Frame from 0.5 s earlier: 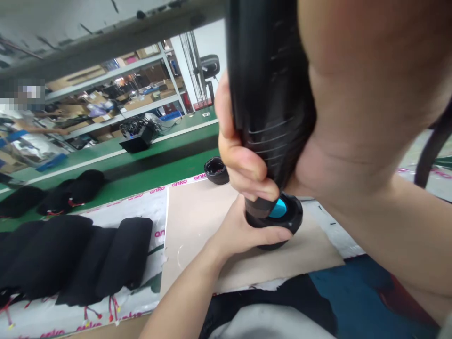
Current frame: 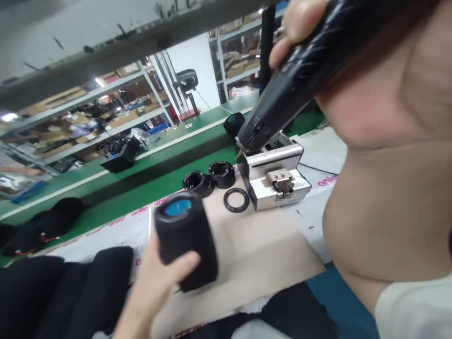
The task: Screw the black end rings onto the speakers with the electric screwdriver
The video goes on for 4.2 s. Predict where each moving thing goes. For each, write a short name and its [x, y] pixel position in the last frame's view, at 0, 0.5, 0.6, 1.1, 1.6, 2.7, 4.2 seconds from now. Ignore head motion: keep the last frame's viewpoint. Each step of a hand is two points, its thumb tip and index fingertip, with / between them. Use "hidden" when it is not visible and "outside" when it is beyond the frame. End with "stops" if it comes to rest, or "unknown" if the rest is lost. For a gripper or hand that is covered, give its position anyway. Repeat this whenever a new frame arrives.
black electric screwdriver: [307, 71] [395, 6] [380, 22] [346, 43] [327, 53] [378, 45] [396, 40]
black cylindrical speaker with blue end: [186, 241] [154, 168] [152, 161] stops
left hand: [194, 243]/[179, 217] [154, 170]/[136, 173] [165, 157]/[149, 158] [267, 141]/[249, 143] [245, 139]/[238, 151] [278, 120]/[275, 128] [256, 141]/[247, 148]

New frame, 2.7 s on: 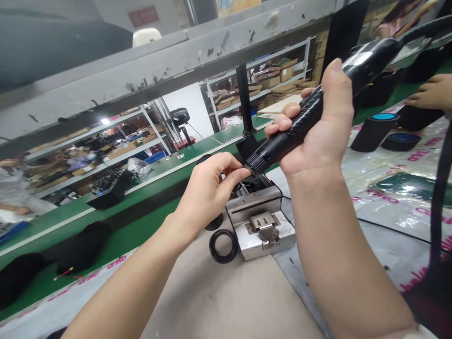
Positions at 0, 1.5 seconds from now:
black electric screwdriver: [318, 108] [331, 105]
left hand: [245, 170]/[242, 179] [234, 183]/[225, 190]
right hand: [339, 56]/[308, 94] [355, 40]/[317, 91]

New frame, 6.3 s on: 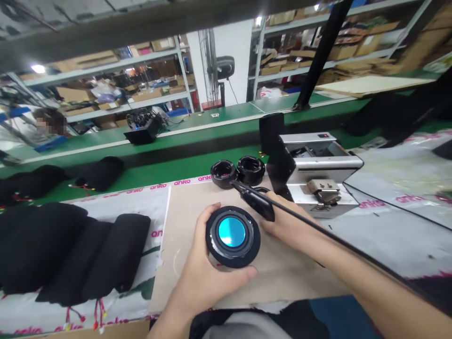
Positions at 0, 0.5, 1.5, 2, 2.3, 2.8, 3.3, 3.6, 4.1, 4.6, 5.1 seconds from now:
black electric screwdriver: [260, 203] [266, 200] [336, 223] [354, 226] [321, 215] [313, 228] [340, 232] [326, 224] [320, 225] [306, 213] [301, 225]
black cylindrical speaker with blue end: [232, 237] [232, 236] [256, 238] [264, 233] [263, 236] [263, 235] [269, 234] [266, 232] [266, 232] [261, 229] [259, 228]
black plastic end ring: hidden hidden [282, 205] [273, 231] [272, 230] [266, 232] [273, 231] [270, 229] [270, 229] [263, 227] [260, 226]
left hand: [253, 264]/[216, 205] [249, 275]/[219, 201] [272, 263]/[232, 205] [295, 267]/[236, 197] [294, 273]/[245, 199] [293, 274]/[246, 199] [301, 281]/[254, 195] [296, 274]/[254, 198] [298, 277]/[256, 199] [312, 284]/[253, 197] [303, 277]/[244, 195]
right hand: [265, 218]/[260, 204] [268, 218]/[265, 204] [285, 224]/[301, 210] [286, 252]/[281, 202] [287, 254]/[275, 198] [274, 258]/[275, 203] [287, 269]/[280, 206] [281, 256]/[286, 205] [280, 250]/[278, 204] [279, 254]/[267, 200] [268, 247]/[262, 203]

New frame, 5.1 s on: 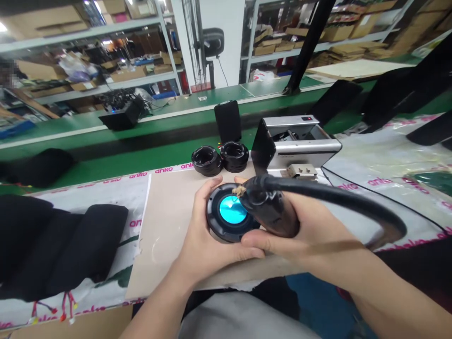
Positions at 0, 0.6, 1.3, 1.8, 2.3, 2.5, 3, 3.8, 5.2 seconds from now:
black electric screwdriver: [273, 209] [275, 208] [274, 195] [341, 168] [321, 196] [291, 200] [282, 203] [280, 209] hidden
black cylindrical speaker with blue end: [232, 213] [234, 217] [235, 215] [234, 216] [236, 217] [235, 217] [235, 216] [236, 217] [235, 244]
black plastic end ring: [233, 211] [235, 214] [236, 213] [254, 190] [245, 207] [236, 216] [236, 214] [238, 215] hidden
left hand: [270, 258]/[219, 180] [268, 252]/[219, 178] [273, 254]/[218, 180] [272, 262]/[218, 178] [272, 271]/[223, 181] [271, 268]/[222, 183] [268, 257]/[223, 183] [269, 276]/[234, 188] outside/[225, 207]
right hand: [239, 231]/[238, 188] [247, 233]/[242, 189] [255, 250]/[231, 177] [260, 220]/[272, 153] [250, 242]/[256, 176] [241, 246]/[243, 186] [240, 241]/[238, 184] [248, 239]/[247, 188] unknown

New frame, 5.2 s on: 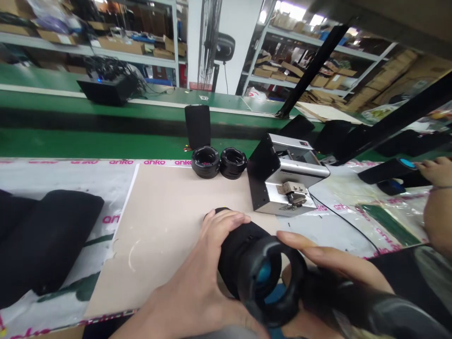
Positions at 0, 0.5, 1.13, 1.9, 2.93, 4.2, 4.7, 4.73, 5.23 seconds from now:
black electric screwdriver: hidden [326, 298] [294, 230] hidden [308, 242] [298, 224] [283, 214] [283, 214] [424, 225]
black cylindrical speaker with blue end: [244, 256] [250, 262] [244, 237] [246, 235] [247, 238] [247, 234] [246, 233] [245, 231] [244, 215]
black plastic end ring: hidden [257, 269] [246, 235] hidden [251, 234] [249, 233] [245, 228] [245, 227] [244, 214]
left hand: outside/[244, 217] outside/[268, 232] [273, 298]/[242, 199] [265, 282]/[234, 193] [262, 279]/[243, 203] [269, 282]/[228, 176] [284, 301]/[241, 187] [285, 297]/[241, 189] [266, 239]/[241, 184]

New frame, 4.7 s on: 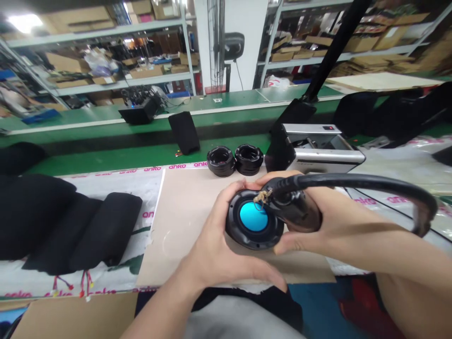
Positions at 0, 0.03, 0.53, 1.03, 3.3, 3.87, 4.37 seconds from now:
black electric screwdriver: [295, 205] [295, 205] outside hidden hidden outside hidden
black cylindrical speaker with blue end: [254, 222] [253, 221] [253, 207] [284, 203] stops
black plastic end ring: [255, 219] [254, 218] [253, 206] [283, 201] stops
left hand: [294, 287]/[248, 181] [295, 283]/[248, 182] [278, 230]/[250, 179] [306, 226]/[279, 172] [307, 220]/[280, 172] [310, 223]/[278, 172] [314, 223]/[278, 171]
right hand: [264, 243]/[250, 192] [265, 244]/[251, 190] outside/[418, 186] unknown

